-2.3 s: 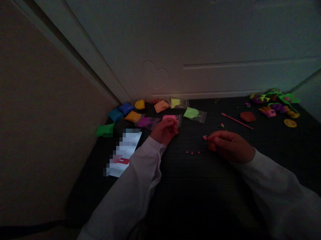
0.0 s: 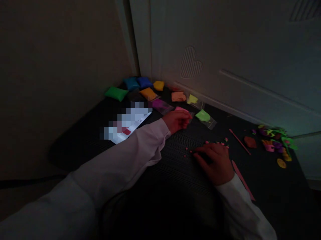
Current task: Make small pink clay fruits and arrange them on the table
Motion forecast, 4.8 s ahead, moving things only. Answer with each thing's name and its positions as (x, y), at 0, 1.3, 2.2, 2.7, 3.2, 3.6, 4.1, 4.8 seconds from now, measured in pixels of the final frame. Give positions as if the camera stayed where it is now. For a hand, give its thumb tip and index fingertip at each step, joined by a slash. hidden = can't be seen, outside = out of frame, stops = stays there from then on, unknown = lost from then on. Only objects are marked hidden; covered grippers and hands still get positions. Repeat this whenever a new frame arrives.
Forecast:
tiny pink clay ball: (191, 152) (191, 152) (195, 147) (197, 153) (197, 153) (197, 153) (195, 156) (191, 160)
right hand: (197, 155)/(195, 151) (198, 156)/(198, 153) (198, 147)/(198, 145) (198, 157)/(202, 156) (204, 156)/(198, 148) (198, 158)/(198, 157) (197, 160)/(196, 156) (193, 163)/(191, 157)

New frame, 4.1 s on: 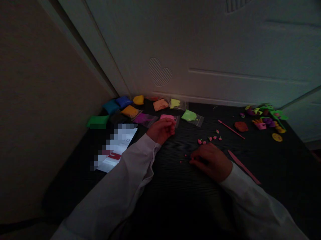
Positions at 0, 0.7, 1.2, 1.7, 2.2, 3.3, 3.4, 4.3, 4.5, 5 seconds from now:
tiny pink clay ball: (181, 162) (181, 162) (182, 160) (184, 157) (185, 155) (189, 163) stops
right hand: (192, 162)/(191, 159) (190, 166)/(187, 160) (181, 169)/(180, 160) (184, 162)/(180, 159) (190, 161)/(188, 159) (190, 153)/(189, 150) (190, 153)/(188, 152) (191, 156)/(189, 151) (193, 155)/(191, 152) (195, 152)/(191, 148)

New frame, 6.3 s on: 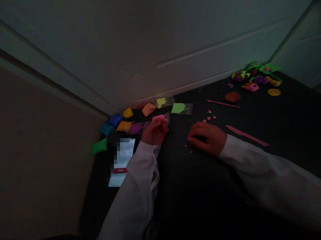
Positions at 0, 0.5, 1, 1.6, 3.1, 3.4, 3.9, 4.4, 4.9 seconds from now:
left hand: (161, 123)/(164, 121) (161, 124)/(163, 121) (162, 124)/(164, 121) (162, 124)/(164, 121) (183, 140)/(185, 138) (186, 147)/(189, 144) (186, 148)/(188, 145) (193, 156)/(193, 146) (179, 140)/(179, 137)
right hand: (191, 141)/(188, 140) (190, 141)/(188, 141) (190, 144)/(192, 143) (190, 141)/(192, 138) (200, 128)/(198, 126) (196, 132)/(194, 130) (197, 129)/(195, 128) (203, 118)/(201, 118) (204, 117)/(202, 117)

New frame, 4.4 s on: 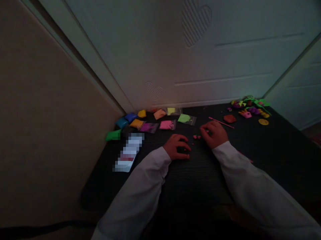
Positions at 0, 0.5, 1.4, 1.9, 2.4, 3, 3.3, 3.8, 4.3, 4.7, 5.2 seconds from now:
small pink clay fruit: hidden hidden hidden (184, 140) (191, 133) (193, 138) (192, 135) (188, 133) (189, 135) (190, 133) (190, 132)
left hand: (189, 159)/(190, 150) (180, 143)/(181, 141) (177, 135)/(181, 135) (178, 135)/(181, 134) (181, 140)/(181, 139) (188, 151)/(187, 145) (184, 144)/(183, 142) (182, 140)/(182, 138) (182, 141)/(182, 139) (183, 141)/(182, 140) (183, 144)/(183, 141)
right hand: (203, 129)/(201, 129) (203, 128)/(202, 128) (181, 144)/(181, 142) (183, 140)/(185, 139) (190, 134)/(192, 133) (193, 138)/(195, 137) (192, 137)/(191, 136) (189, 134)/(188, 134) (189, 136)/(191, 135) (191, 135)/(190, 134) (191, 134)/(189, 132)

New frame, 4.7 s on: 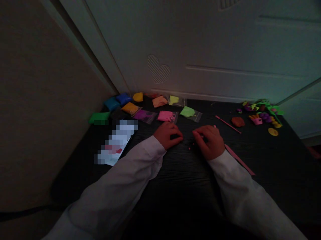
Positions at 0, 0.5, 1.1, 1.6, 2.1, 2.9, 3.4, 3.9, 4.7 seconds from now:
tiny pink clay ball: (190, 149) (190, 149) hidden hidden hidden (183, 157) (183, 156) (183, 155) hidden
small pink clay fruit: (194, 132) (194, 131) (188, 138) (187, 138) (186, 138) (177, 130) stops
left hand: (183, 139)/(182, 137) (183, 142)/(182, 138) (186, 139)/(187, 138) (186, 139)/(186, 138) (185, 139)/(186, 138) (177, 128)/(178, 132) stops
right hand: (194, 134)/(193, 133) (195, 133)/(193, 131) (190, 142)/(188, 137) (189, 142)/(189, 135) (189, 143)/(188, 137) (185, 159)/(184, 157) (188, 160)/(184, 156) (192, 170)/(183, 157) (191, 171)/(182, 158)

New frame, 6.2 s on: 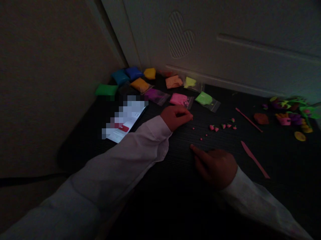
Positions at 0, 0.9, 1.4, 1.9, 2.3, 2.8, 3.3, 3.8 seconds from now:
tiny pink clay ball: (191, 146) (202, 142) (207, 139) (208, 134) hidden hidden hidden hidden
small pink clay fruit: (192, 118) (192, 118) (200, 127) (207, 134) (207, 133) (209, 135) stops
left hand: (193, 116)/(192, 120) (193, 117)/(192, 120) (200, 130)/(200, 127) (207, 137)/(209, 131) (206, 136)/(207, 134) (208, 142)/(208, 133) (206, 138)/(206, 136) (205, 138)/(206, 136)
right hand: (197, 160)/(190, 147) (205, 147)/(202, 143) (209, 143)/(206, 140) (213, 139)/(204, 135) (215, 136)/(206, 130) (212, 136)/(207, 137) (209, 140)/(206, 138) (209, 142)/(206, 140)

